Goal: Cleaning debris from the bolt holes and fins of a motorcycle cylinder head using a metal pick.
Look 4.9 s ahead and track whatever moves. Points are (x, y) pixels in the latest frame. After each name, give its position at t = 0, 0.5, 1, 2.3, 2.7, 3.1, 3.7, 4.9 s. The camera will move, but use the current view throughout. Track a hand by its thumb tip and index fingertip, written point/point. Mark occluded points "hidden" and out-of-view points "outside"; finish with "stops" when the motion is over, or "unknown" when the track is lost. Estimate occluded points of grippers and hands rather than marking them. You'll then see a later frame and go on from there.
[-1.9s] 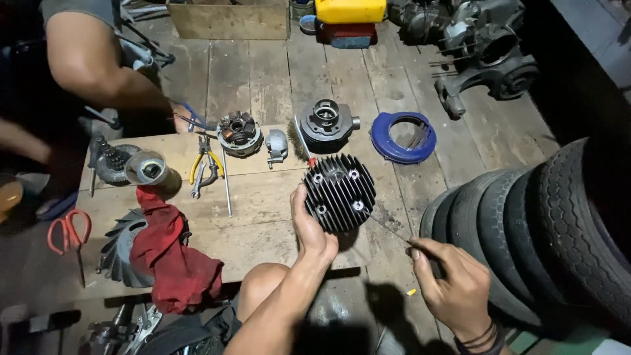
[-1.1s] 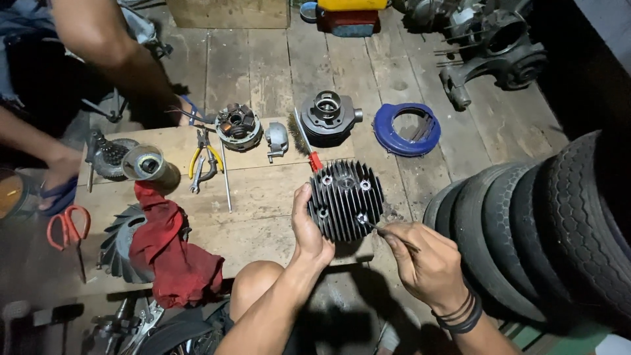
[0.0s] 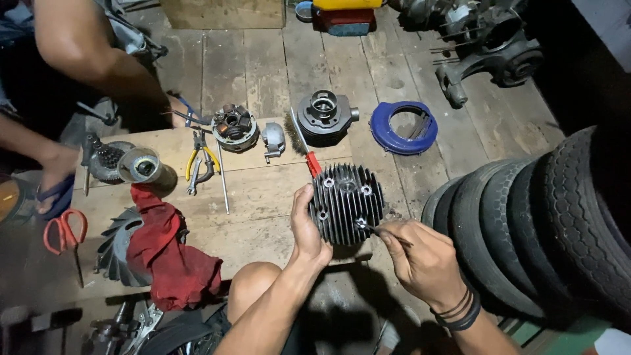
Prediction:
black finned cylinder head: (346, 204) (349, 206) (350, 207) (354, 210) (349, 205) (350, 201) (370, 197) (360, 200)
thin metal pick: (388, 235) (388, 233) (391, 233) (381, 241) (369, 242) (366, 250) (393, 239) (373, 225)
left hand: (309, 189)/(311, 197) (313, 190)/(315, 196) (314, 191)/(317, 197) (321, 193)/(323, 195) (314, 190)/(317, 193) (312, 190)/(316, 193) (337, 185)/(339, 187) (324, 189)/(327, 190)
right hand: (385, 234)/(380, 230) (385, 232)/(380, 230) (385, 232)/(382, 230) (374, 242)/(374, 238) (370, 248)/(367, 243) (368, 264)/(368, 263) (402, 254)/(393, 241) (378, 244)/(371, 230)

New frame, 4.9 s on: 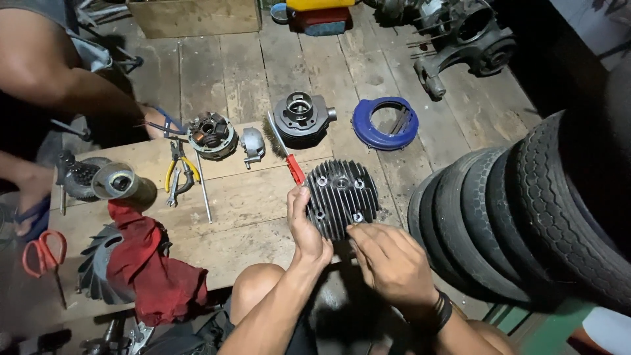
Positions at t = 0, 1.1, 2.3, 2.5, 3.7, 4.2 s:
black finned cylinder head: (340, 199) (324, 194) (308, 191) (304, 190) (267, 197) (272, 198)
thin metal pick: (350, 225) (343, 241) (335, 243) (336, 246) (359, 195) (356, 197)
left hand: (304, 191)/(307, 192) (286, 190)/(289, 193) (272, 185)/(287, 182) (267, 187)/(274, 187) (226, 193)/(247, 189) (230, 193)/(252, 188)
right hand: (355, 243)/(348, 230) (351, 262)/(342, 251) (350, 271)/(338, 258) (351, 274)/(340, 260) (359, 192)/(359, 198) (360, 191)/(362, 199)

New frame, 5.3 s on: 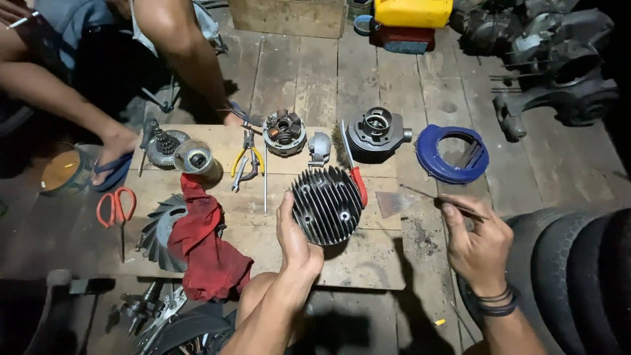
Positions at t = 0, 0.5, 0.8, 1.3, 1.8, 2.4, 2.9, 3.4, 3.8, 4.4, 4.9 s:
black finned cylinder head: (326, 205) (323, 205) (328, 207) (329, 210) (329, 209) (330, 209) (331, 211) (332, 211) (334, 212) stops
thin metal pick: (438, 200) (413, 204) (423, 204) (419, 226) (413, 227) (419, 223) (415, 226) (415, 219) (416, 216) (427, 216) (388, 244)
left hand: (288, 195)/(296, 195) (283, 195)/(295, 196) (289, 192)/(298, 202) (294, 194)/(306, 199) (290, 195)/(306, 197) (291, 194)/(306, 197) (294, 194)/(308, 199) (295, 194)/(309, 198) (294, 196)/(311, 198) (297, 196)/(313, 197) (300, 197)/(312, 199)
right hand: (451, 204)/(446, 197) (425, 210)/(424, 205) (444, 204)/(437, 204) (432, 220)/(431, 223) (422, 223)/(421, 229) (435, 219)/(432, 224) (427, 221)/(426, 226) (426, 214)/(426, 220) (428, 212)/(428, 214) (443, 224)/(439, 220) (391, 252)/(393, 253)

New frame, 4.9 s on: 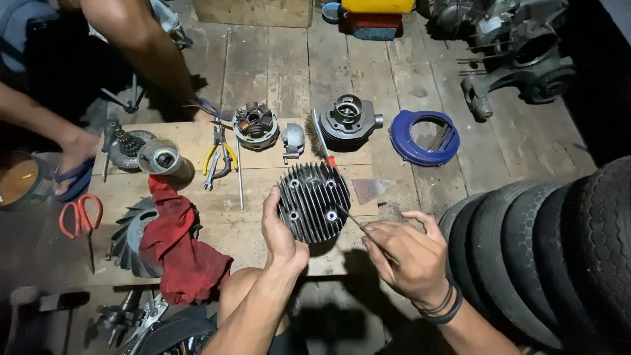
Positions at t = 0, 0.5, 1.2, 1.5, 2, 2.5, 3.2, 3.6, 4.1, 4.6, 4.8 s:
thin metal pick: (363, 229) (345, 235) (345, 236) (345, 228) (345, 232) (349, 239) (348, 237) (350, 242) (352, 241) (356, 238) (360, 242)
left hand: (274, 189)/(288, 190) (275, 192)/(287, 196) (278, 191)/(293, 191) (280, 193)/(287, 198) (282, 193)/(287, 198) (282, 194)/(289, 197) (282, 194)/(287, 199) (285, 193)/(293, 198) (288, 195)/(292, 204) (286, 194)/(293, 198) (287, 193)/(293, 198)
right hand: (366, 236)/(369, 237) (345, 235)/(351, 240) (347, 238)/(350, 242) (352, 233)/(352, 237) (346, 245)/(351, 244) (354, 247)/(356, 246) (343, 253)/(350, 247) (348, 259)/(358, 259) (348, 261)/(359, 263) (364, 259)/(362, 255) (364, 260)/(367, 257)

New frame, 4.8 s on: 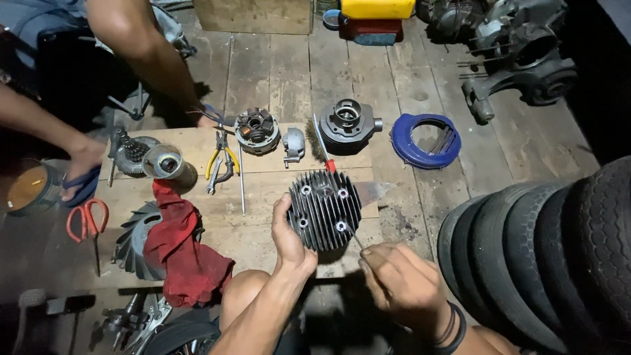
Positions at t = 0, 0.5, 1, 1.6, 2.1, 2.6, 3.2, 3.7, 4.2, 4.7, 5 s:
thin metal pick: (358, 244) (349, 241) (348, 240) (344, 236) (344, 234) (344, 229) (342, 229) (345, 230) (349, 233) stops
right hand: (362, 261)/(365, 258) (356, 261)/(357, 260) (355, 261)/(353, 257) (349, 259)/(346, 247) (352, 256)/(348, 245) (348, 254)/(349, 240) (356, 250)/(344, 238) (352, 252)/(348, 238) (363, 255)/(354, 241) (359, 247)/(352, 234) (357, 248)/(357, 233)

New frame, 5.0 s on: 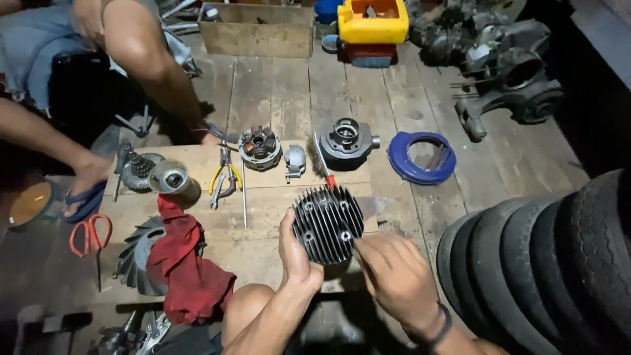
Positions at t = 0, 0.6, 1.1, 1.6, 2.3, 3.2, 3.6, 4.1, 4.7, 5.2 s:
thin metal pick: (353, 240) (351, 250) (351, 247) (356, 251) (361, 250) (362, 229) (363, 230) (365, 234) (364, 232) (374, 235)
left hand: (289, 211)/(304, 208) (286, 212)/(294, 216) (293, 218)/(294, 220) (289, 221)/(290, 209) (294, 233)/(293, 208) (295, 230)/(299, 210) (294, 230)/(299, 210) (299, 232)/(302, 210) stops
right hand: (359, 257)/(358, 243) (356, 261)/(356, 256) (354, 267)/(354, 256) (362, 267)/(363, 257) (366, 264)/(369, 259) (370, 238)/(372, 239) (371, 241)/(374, 243) (374, 244)/(375, 244) (371, 240)/(372, 243) (383, 239)/(379, 239)

